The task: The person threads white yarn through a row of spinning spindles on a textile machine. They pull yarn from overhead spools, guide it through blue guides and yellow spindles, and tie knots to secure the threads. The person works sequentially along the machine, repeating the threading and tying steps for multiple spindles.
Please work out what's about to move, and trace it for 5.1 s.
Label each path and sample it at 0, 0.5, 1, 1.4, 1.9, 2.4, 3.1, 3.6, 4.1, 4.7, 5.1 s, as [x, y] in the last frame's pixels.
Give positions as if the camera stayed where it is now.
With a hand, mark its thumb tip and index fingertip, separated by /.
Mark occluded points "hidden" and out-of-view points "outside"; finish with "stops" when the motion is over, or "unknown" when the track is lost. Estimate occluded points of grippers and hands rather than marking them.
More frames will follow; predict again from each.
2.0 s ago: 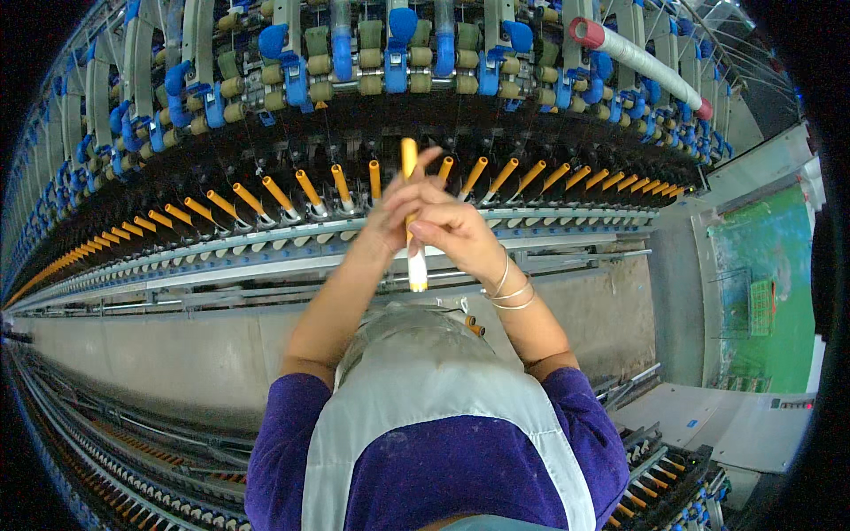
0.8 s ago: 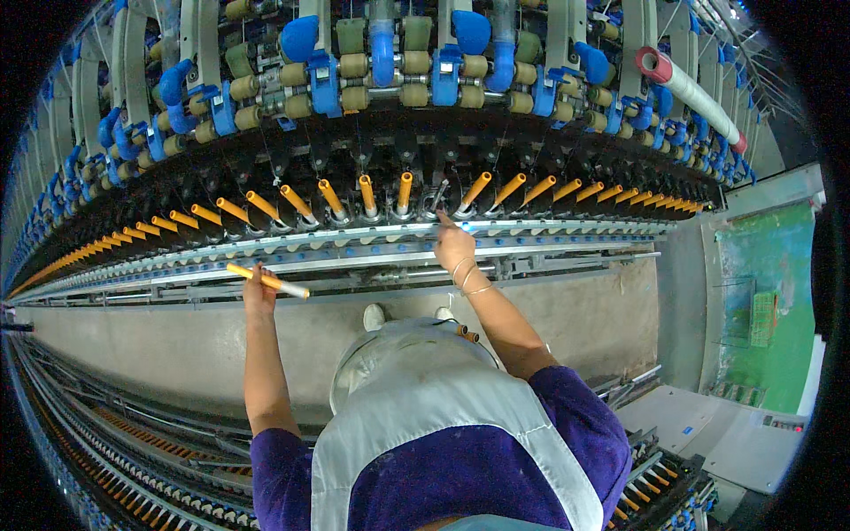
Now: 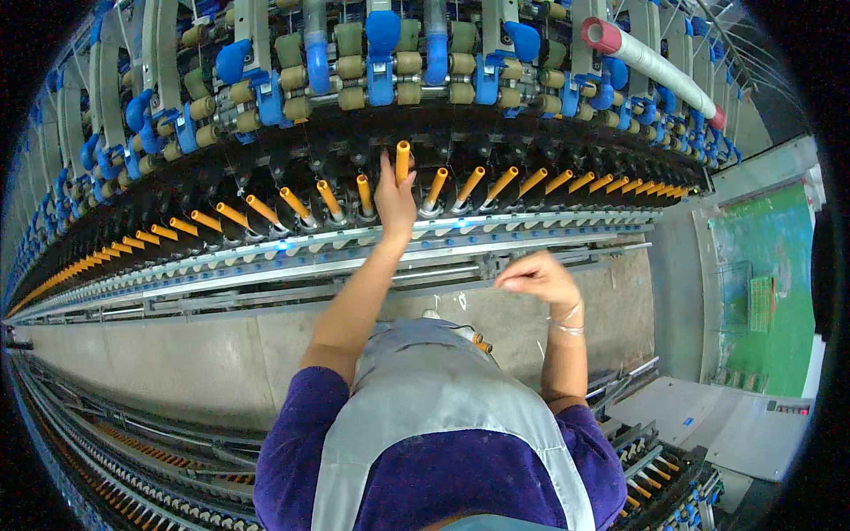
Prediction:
yellow bobbin with white yarn: [402, 167] [401, 191] stops
yellow bobbin with white yarn: [364, 195] [364, 195] [364, 195] [364, 195] [364, 195] [360, 177] [336, 207] [380, 220] [373, 245] [377, 240] [390, 280]
left hand: [412, 174]/[395, 151] [398, 232]/[399, 234] [424, 212]/[425, 202] [408, 184]/[420, 180] [362, 241]/[366, 238] [369, 160]/[362, 156] [311, 158]/[322, 141] [371, 172]/[386, 154] [361, 193]/[387, 192] [367, 207]/[369, 186] [381, 251]/[423, 260]
right hand: [505, 285]/[499, 277] [473, 91]/[456, 98] [443, 129]/[446, 131] [414, 54]/[424, 49] [445, 213]/[453, 209] [427, 253]/[433, 255] [361, 254]/[378, 259] [389, 243]/[402, 263] [434, 253]/[428, 270] [382, 279]/[394, 285] [387, 171]/[398, 202]

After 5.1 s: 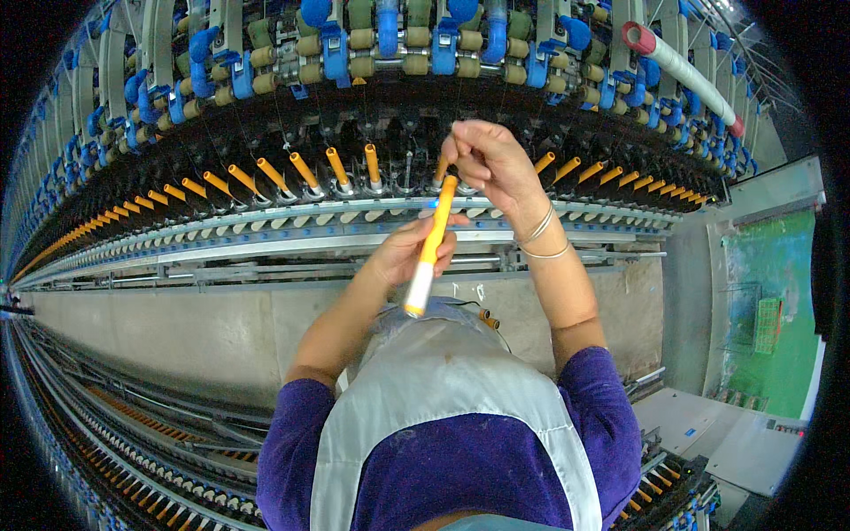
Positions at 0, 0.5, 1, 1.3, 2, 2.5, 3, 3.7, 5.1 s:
yellow bobbin with white yarn: [433, 243] [385, 244] [413, 179] [410, 159] [432, 223] [331, 234] [223, 260] [416, 115] hidden
left hand: [429, 212]/[467, 226] [379, 212]/[404, 236] [398, 139]/[422, 149] [390, 140]/[399, 119] [393, 172]/[455, 190] [333, 249]/[332, 229] [230, 263]/[228, 260] [426, 130]/[424, 115] [429, 100]/[433, 98]
right hand: [451, 129]/[459, 159] [484, 181]/[476, 195] [425, 241]/[427, 248] [454, 243]/[461, 242] [512, 140]/[518, 167] [457, 205]/[456, 204] [420, 217]/[418, 214] [498, 241]/[498, 239] [416, 13]/[418, 8]

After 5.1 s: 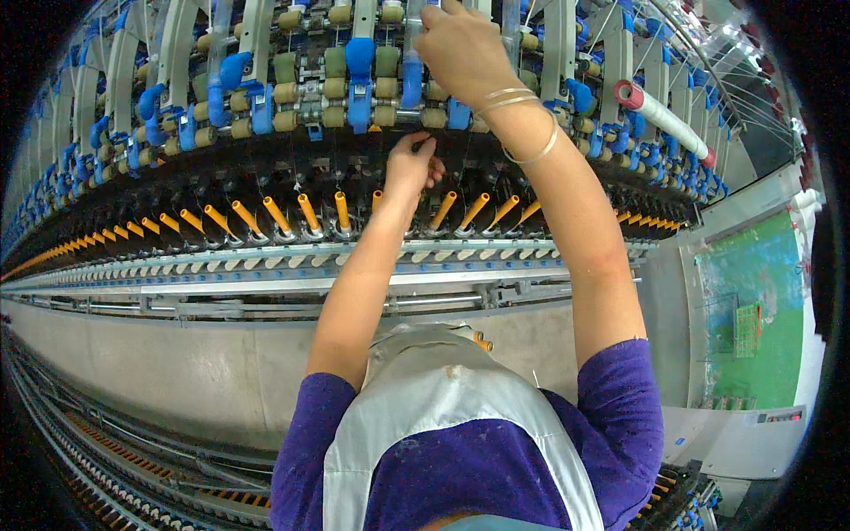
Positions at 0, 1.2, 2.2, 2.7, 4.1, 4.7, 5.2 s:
yellow bobbin with white yarn: [308, 214] [308, 214] [308, 214] [308, 214] [259, 209] [301, 315] [158, 318]
left hand: [435, 149]/[437, 147] [289, 380]/[286, 382] [307, 184]/[303, 192] [310, 302]/[309, 306] [224, 140]/[266, 117] [297, 296]/[340, 294] [169, 313]/[168, 302]
right hand: [437, 66]/[439, 61] [416, 52]/[429, 42] [415, 55]/[434, 55] [422, 57]/[441, 51] [303, 239]/[305, 247] [322, 167]/[314, 188] [340, 264]/[348, 264]

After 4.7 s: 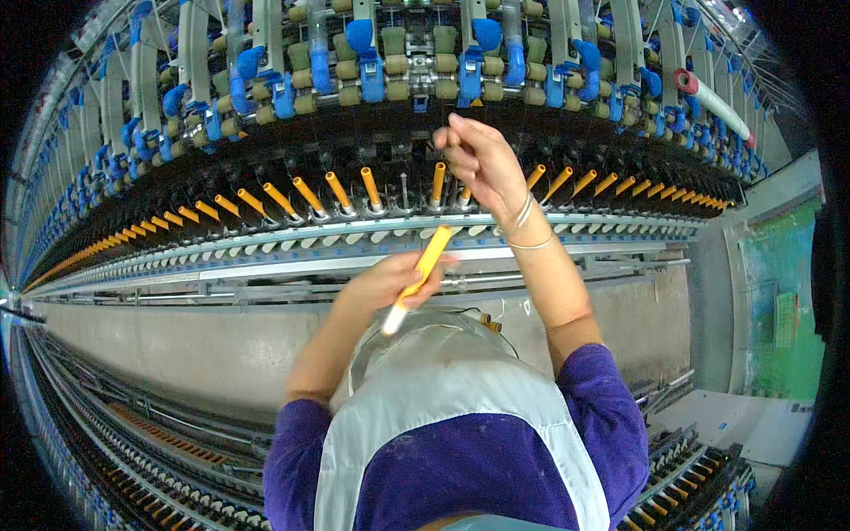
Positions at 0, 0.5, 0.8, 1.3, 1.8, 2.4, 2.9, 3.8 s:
yellow bobbin with white yarn: [418, 277] [227, 299] [238, 292] [403, 198] [396, 128] [406, 144] [403, 166] [403, 185]
left hand: [418, 257]/[452, 258] [240, 294]/[238, 282] [233, 273]/[236, 271] [404, 201]/[407, 186] [410, 145]/[407, 137] [411, 154]/[398, 126] [412, 181]/[400, 162] [415, 245]/[417, 250]
right hand: [443, 135]/[436, 153] [430, 236]/[438, 235] [413, 233]/[411, 229] [502, 229]/[506, 232] [505, 259]/[500, 254] [511, 228]/[500, 222] [560, 192]/[532, 177] [421, 208]/[425, 211]

